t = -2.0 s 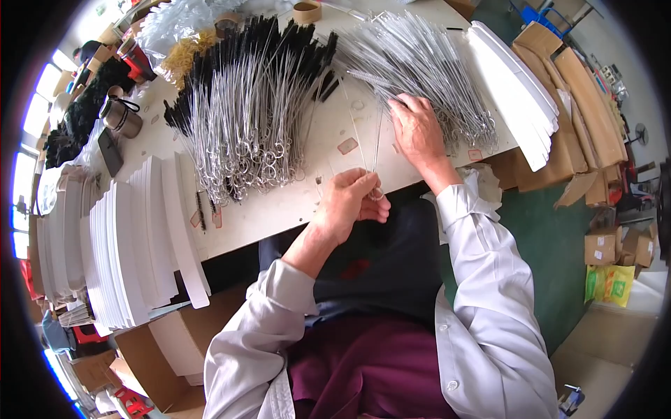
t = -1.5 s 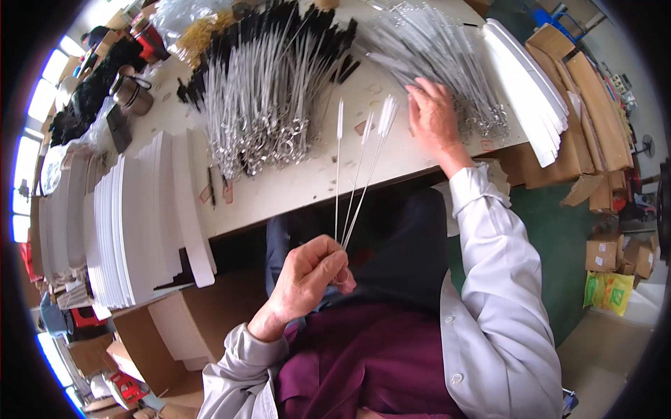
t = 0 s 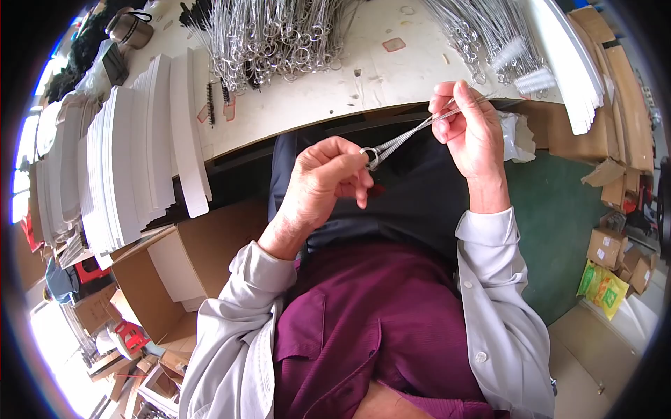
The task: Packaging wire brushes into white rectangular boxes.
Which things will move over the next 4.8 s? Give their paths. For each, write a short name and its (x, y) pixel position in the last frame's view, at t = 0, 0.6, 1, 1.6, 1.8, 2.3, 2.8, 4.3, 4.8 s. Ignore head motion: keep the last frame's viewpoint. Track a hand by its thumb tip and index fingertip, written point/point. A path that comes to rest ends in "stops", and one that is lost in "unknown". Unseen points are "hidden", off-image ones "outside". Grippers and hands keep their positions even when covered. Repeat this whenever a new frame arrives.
bunch of white-bristled wire brushes: (446, 113) (451, 107) (451, 85) (426, 53) (417, 51) (417, 51) (414, 51) (367, 132) (362, 128)
black-bristled wire brushes: hidden hidden hidden hidden (287, 12) outside outside (356, 129) (368, 137)
left hand: (359, 156)/(364, 163) (379, 176)/(375, 180) (391, 181)/(393, 174) (286, 54)/(275, 53) (287, 38)/(274, 38) (268, 33)/(271, 34) (192, 43)/(205, 53) (281, 62)/(284, 69) (290, 100)/(290, 96)
right hand: (465, 84)/(438, 88) (470, 77)/(452, 63) (451, 81)/(428, 70) (425, 47)/(406, 48) (414, 48)/(397, 51) (415, 48)/(396, 53) (414, 46)/(395, 56) (374, 142)/(361, 155) (376, 145)/(369, 144)

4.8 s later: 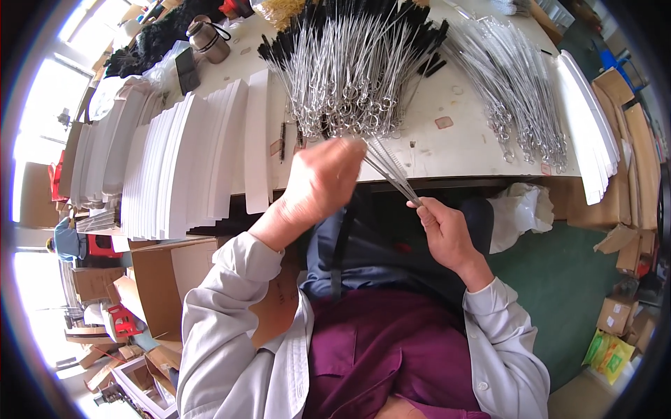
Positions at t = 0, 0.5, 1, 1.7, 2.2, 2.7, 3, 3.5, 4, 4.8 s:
bunch of white-bristled wire brushes: (409, 192) (417, 194) (416, 200) (394, 238) (400, 229) (394, 229) (392, 232) (390, 231) (391, 218) hidden
black-bristled wire brushes: (413, 200) (421, 204) (420, 209) (400, 246) (405, 235) (400, 237) (398, 242) (396, 243) (408, 228) hidden
long white cardboard box: (257, 141) (256, 133) (260, 148) (267, 118) (263, 137) (271, 149) (264, 149) (264, 147) (282, 156) (335, 186)
left hand: (358, 158)/(359, 155) (280, 172)/(250, 165) (263, 190)/(280, 184) (300, 136)/(317, 127) (309, 147)/(320, 138) (309, 153)/(325, 146) (298, 152)/(319, 144) (306, 155)/(325, 147) (313, 157)/(332, 155) (396, 259)/(396, 240)
right hand: (419, 208)/(412, 205) (424, 210)/(420, 208) (423, 215)/(418, 219) (406, 250)/(403, 257) (411, 240)/(415, 239) (401, 240)/(403, 246) (400, 244)/(396, 260) (398, 244)/(396, 262) (396, 234)/(399, 221) (403, 208)/(411, 211)

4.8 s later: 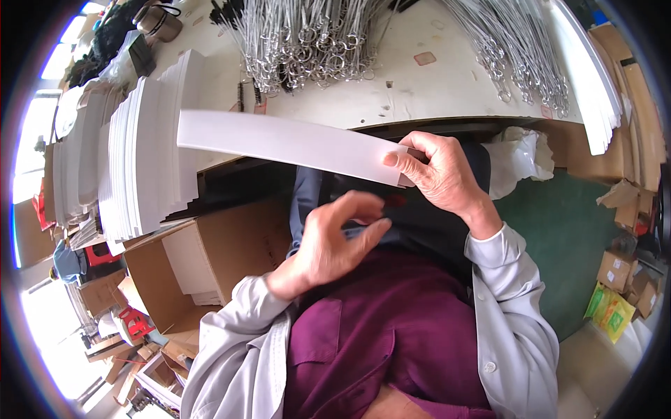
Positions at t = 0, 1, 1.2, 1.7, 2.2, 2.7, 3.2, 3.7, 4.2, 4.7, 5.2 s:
long white cardboard box: (294, 142) (362, 201) (371, 201) (372, 196) (374, 197) (377, 201) (378, 204) (379, 203) (372, 198) (370, 196) (185, 157)
left hand: (380, 219)/(378, 197) (369, 219)/(358, 185) (374, 213)/(362, 185) (378, 211)/(360, 188) (385, 211)/(373, 168) (387, 217)/(383, 177) (388, 211)/(375, 181) (386, 213)/(375, 184) (384, 209)/(368, 177) (374, 216)/(361, 184) (192, 157)/(182, 149)
right hand: (383, 158)/(395, 161) (413, 164)/(406, 159) (394, 170)/(396, 166) (382, 188)/(382, 178) (398, 193)/(388, 182) (394, 188)/(393, 181) (387, 189)/(387, 189) (392, 184)/(391, 191) (376, 203)/(380, 175) (390, 184)/(386, 167) (416, 90)/(415, 85)

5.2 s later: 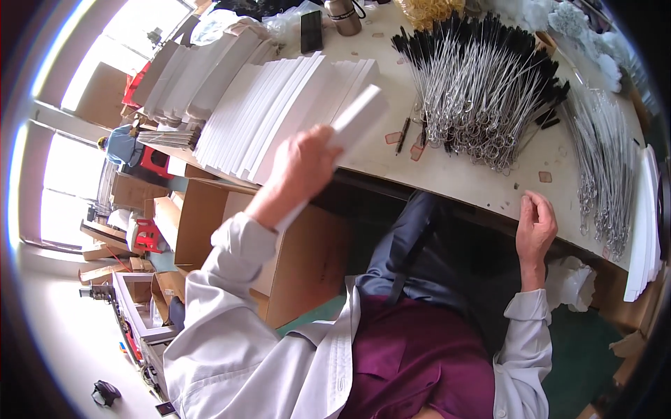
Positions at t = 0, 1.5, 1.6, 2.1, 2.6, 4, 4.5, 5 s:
long white cardboard box: hidden (641, 229) (643, 230) (584, 167) (503, 186) (446, 217) (435, 225) (440, 235)
left hand: (337, 151)/(330, 139) (392, 136)/(383, 120) (392, 137)/(383, 121) (472, 196)/(487, 175) (515, 237)/(546, 220) (468, 241)/(502, 215) (458, 251)/(490, 224) (458, 263)/(488, 238)
right hand: (527, 198)/(529, 193) (622, 285)/(638, 278) (627, 288)/(642, 282) (599, 263)/(584, 248) (545, 260)/(527, 252) (501, 259)/(522, 245) (501, 260)/(498, 255) (511, 269)/(498, 265)

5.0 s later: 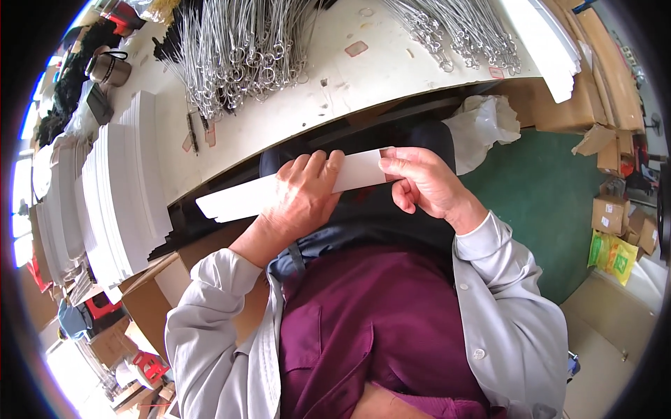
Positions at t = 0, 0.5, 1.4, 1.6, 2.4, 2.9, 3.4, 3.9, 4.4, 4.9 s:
long white cardboard box: (288, 186) (291, 183) (295, 116) (296, 115) (301, 124) (291, 169) (314, 167) (327, 187) (326, 195) (331, 199)
left hand: (331, 194)/(338, 151) (345, 185)/(343, 143) (301, 137)/(280, 100) (300, 132)/(277, 102) (245, 168)/(233, 134) (263, 210)/(250, 167) (322, 193)/(302, 154) (342, 202)/(326, 160) (345, 202)/(326, 176) (348, 202)/(321, 169)
right hand: (382, 164)/(371, 167) (367, 178)/(358, 138) (344, 115)/(326, 84) (341, 113)/(321, 84) (364, 112)/(351, 75) (366, 136)/(347, 117) (344, 170)/(343, 143) (342, 185)/(344, 186) (338, 191)/(334, 170) (335, 188)/(333, 182)

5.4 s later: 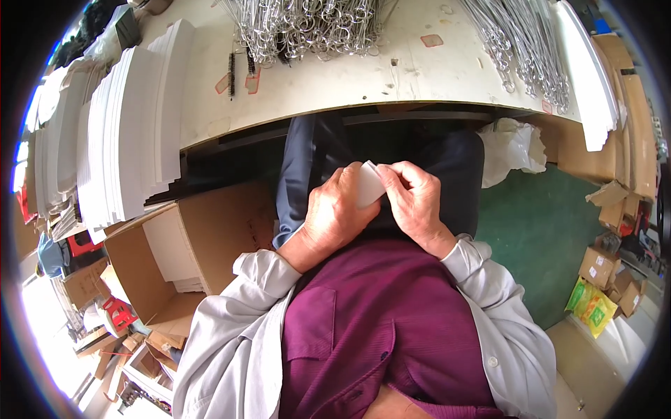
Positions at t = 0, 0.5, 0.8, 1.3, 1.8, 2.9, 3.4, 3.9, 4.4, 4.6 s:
long white cardboard box: (368, 185) (358, 176) (361, 170) (206, 145) (202, 130) (202, 82) stops
bunch of white-bristled wire brushes: hidden hidden hidden hidden hidden (475, 48) (482, 44) (469, 87) (465, 120) (462, 136)
left hand: (373, 193)/(361, 171) (371, 186)/(355, 157) (363, 193)/(348, 157) (215, 85)/(185, 87) (213, 94)/(186, 91) (384, 60)/(380, 22) (475, 76)/(492, 57) (471, 73)/(477, 62) (474, 71)/(483, 58) (475, 74)/(486, 60)
right hand: (379, 167)/(378, 170) (365, 183)/(365, 151) (380, 157)/(375, 136) (491, 75)/(498, 66) (513, 78)/(522, 72) (474, 96)/(486, 95) (470, 102)/(480, 98) (462, 107)/(468, 108) (455, 181)/(465, 181) (451, 211)/(462, 213)

